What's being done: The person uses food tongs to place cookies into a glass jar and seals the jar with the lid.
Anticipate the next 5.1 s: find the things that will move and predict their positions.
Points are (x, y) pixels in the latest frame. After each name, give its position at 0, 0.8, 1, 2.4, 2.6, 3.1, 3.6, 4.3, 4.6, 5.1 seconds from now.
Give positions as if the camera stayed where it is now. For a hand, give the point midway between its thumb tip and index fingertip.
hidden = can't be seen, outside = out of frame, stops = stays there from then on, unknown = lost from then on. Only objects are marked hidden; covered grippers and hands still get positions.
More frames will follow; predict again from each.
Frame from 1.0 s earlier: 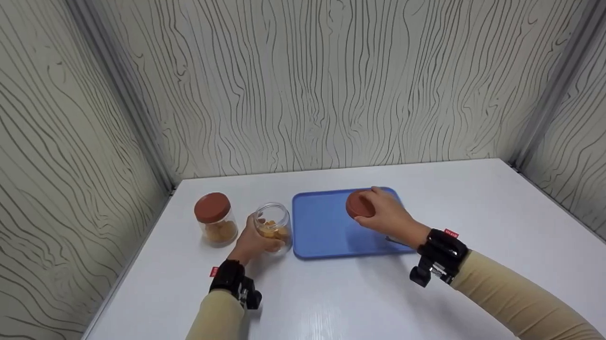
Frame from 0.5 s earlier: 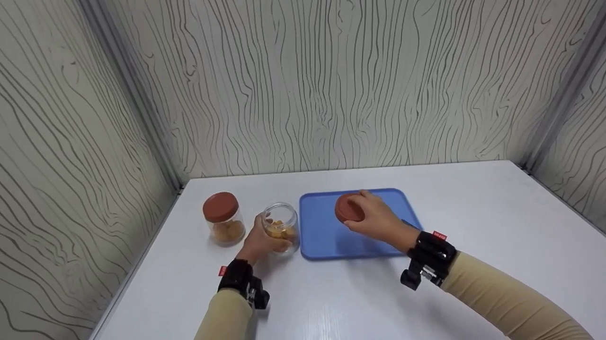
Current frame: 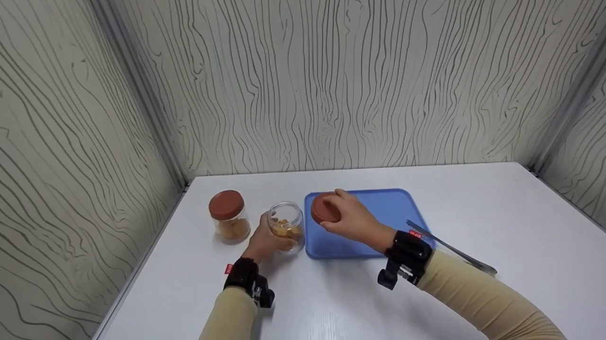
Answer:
red-brown jar lid: (327, 208) (310, 215) (307, 214) hidden (280, 211) stops
right hand: (329, 220) (313, 229) (309, 230) unknown

